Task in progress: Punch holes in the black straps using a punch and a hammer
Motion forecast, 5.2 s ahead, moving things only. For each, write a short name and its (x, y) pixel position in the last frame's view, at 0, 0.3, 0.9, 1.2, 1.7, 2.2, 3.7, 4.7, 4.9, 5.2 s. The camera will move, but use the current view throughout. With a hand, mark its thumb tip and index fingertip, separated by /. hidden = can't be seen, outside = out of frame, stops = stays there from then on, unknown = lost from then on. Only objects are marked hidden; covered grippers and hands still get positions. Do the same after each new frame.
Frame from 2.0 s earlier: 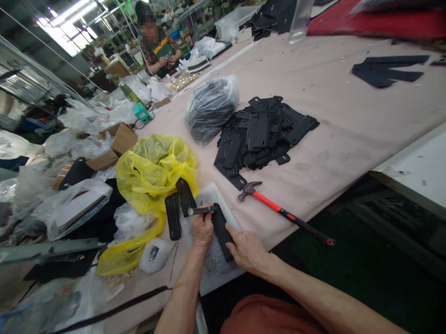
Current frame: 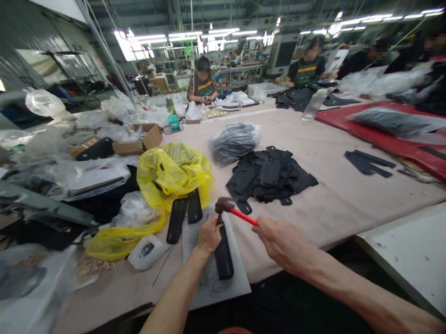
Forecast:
metal hole punch: (220, 218) (221, 218) (219, 218) (217, 217) (199, 210) (201, 220) (215, 223) (218, 221) stops
red-handled claw hammer: (249, 219) (256, 218) (267, 216) (262, 226) (269, 233) (269, 233) (269, 233) (371, 126) (268, 213) (308, 190)
black strap: (223, 250) (223, 250) (223, 250) (223, 250) (222, 247) (222, 234) (218, 213) (213, 215) stops
left hand: (218, 224)/(222, 223) (219, 225)/(223, 223) (219, 224)/(222, 224) (219, 224)/(221, 222) (211, 216)/(211, 215) (212, 222)/(215, 221) (217, 228)/(221, 224) stops

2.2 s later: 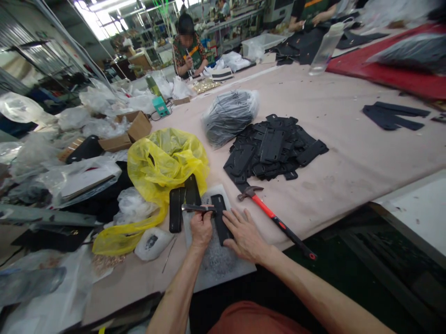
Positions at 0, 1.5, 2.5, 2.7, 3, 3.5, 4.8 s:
metal hole punch: (198, 209) (214, 210) (217, 207) (216, 208) (217, 208) (216, 210) (199, 210)
red-handled claw hammer: (269, 212) (269, 212) (442, 27) (262, 200) (312, 165) (253, 207) (268, 216)
black strap: (222, 220) (215, 200) (210, 202) (210, 202) (210, 202) (210, 202) (213, 201)
left hand: (209, 210)/(212, 207) (216, 215)/(219, 210) (215, 216)/(218, 212) (215, 216)/(218, 214) (215, 217)/(219, 213) (215, 216)/(219, 214) (207, 214)/(210, 210)
right hand: (225, 241)/(220, 217) (227, 218)/(223, 206) (318, 156)/(299, 173) (262, 211)/(270, 218) (257, 206)/(263, 214) (256, 217)/(266, 224) (221, 214)/(220, 204)

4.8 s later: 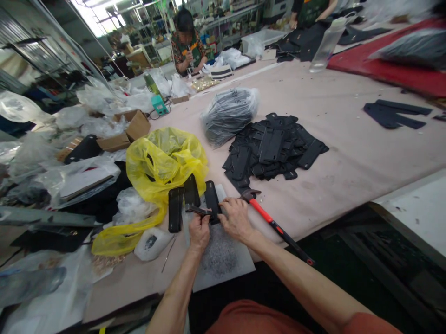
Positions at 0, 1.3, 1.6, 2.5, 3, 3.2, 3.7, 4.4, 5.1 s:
metal hole punch: (199, 211) (176, 224) (175, 223) (201, 202) (206, 204) (207, 203) (210, 203) (217, 201) (219, 199)
red-handled claw hammer: (269, 219) (269, 219) (269, 219) (269, 219) (269, 219) (269, 219) (269, 219) (268, 218) (316, 160)
black strap: (213, 201) (254, 160) stops
black strap: (192, 192) (191, 195) (193, 198) (226, 231) stops
left hand: (206, 215)/(209, 211) (182, 225)/(185, 222) (182, 224)/(184, 221) (211, 206)/(214, 203) (216, 207)/(219, 203) (218, 206)/(220, 203) stops
right hand: (220, 215)/(219, 205) (184, 207)/(193, 196) (191, 202)/(192, 191) (231, 240)/(228, 216) (232, 239)/(229, 216) (232, 239)/(229, 216) (232, 240)/(229, 215) (275, 227)/(277, 223) (298, 193)/(294, 201)

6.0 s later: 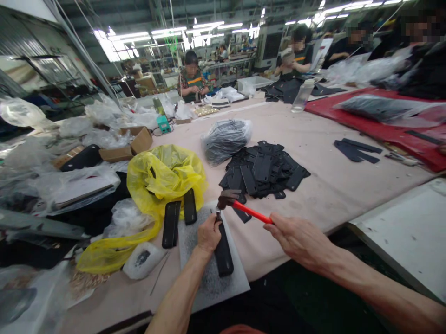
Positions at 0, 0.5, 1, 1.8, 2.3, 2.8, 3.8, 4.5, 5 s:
metal hole punch: (218, 216) (216, 212) (209, 216) (196, 222) (195, 224) (201, 222) (211, 220) stops
red-handled claw hammer: (258, 216) (246, 215) (254, 225) (254, 225) (254, 225) (254, 225) (254, 225) (258, 224) (254, 208)
black strap: (222, 249) (222, 249) (221, 245) (216, 234) (213, 217) (210, 212) stops
right hand: (263, 224)/(272, 231) (243, 233)/(241, 221) (223, 250)/(221, 230) (214, 227)/(213, 210) (216, 241)/(218, 218) (220, 233)/(217, 216) (225, 230)/(223, 216) (258, 228)/(261, 237) (259, 225)/(267, 233)

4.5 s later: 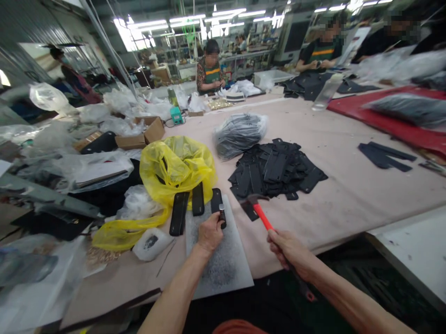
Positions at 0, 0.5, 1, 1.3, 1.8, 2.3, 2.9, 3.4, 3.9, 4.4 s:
metal hole punch: (222, 212) (221, 213) (221, 212) (220, 211) (217, 213) (200, 208) (192, 227) stops
red-handled claw hammer: (267, 224) (266, 206) (319, 188) (270, 211) (259, 229) stops
black strap: (217, 207) (217, 207) (217, 207) (217, 207) (217, 207) (218, 207) (223, 203) (250, 180) stops
black strap: (198, 199) (198, 199) (198, 199) (198, 199) (198, 199) (198, 199) (198, 199) (198, 199) (199, 198) (226, 236)
left hand: (219, 221)/(223, 218) (219, 221)/(224, 218) (220, 221)/(224, 219) (220, 221)/(224, 220) (220, 220)/(223, 217) (210, 215)/(211, 213) (198, 229)/(200, 226) stops
right hand: (268, 227)/(270, 237) (272, 223)/(280, 232) (290, 213)/(291, 221) (275, 225)/(281, 236) (234, 224)/(231, 215) (228, 226)/(226, 218) (228, 216)/(230, 206) (236, 186)/(238, 182) (199, 207)/(203, 197) (233, 242)/(231, 229)

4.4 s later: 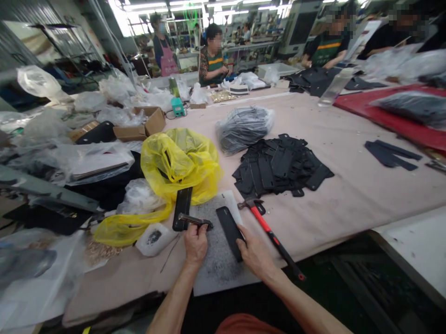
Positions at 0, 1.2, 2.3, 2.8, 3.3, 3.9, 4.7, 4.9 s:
metal hole punch: (194, 221) (217, 207) (225, 204) (227, 204) (227, 203) (224, 203) (208, 207) (210, 210)
red-handled claw hammer: (265, 225) (265, 225) (277, 215) (282, 186) (268, 197) (257, 206) (264, 217) (264, 217)
black strap: (231, 233) (229, 234) (231, 237) (231, 237) (231, 237) (231, 237) (225, 210) (225, 205)
left hand: (204, 225)/(205, 223) (226, 210)/(227, 208) (225, 212)/(228, 209) (225, 212)/(228, 210) (226, 212)/(229, 209) (226, 211)/(228, 209) (219, 212)/(220, 209) (219, 214)/(221, 213)
right hand: (240, 239)/(238, 226) (233, 245)/(238, 223) (282, 218)/(282, 227) (288, 204)/(292, 213) unknown

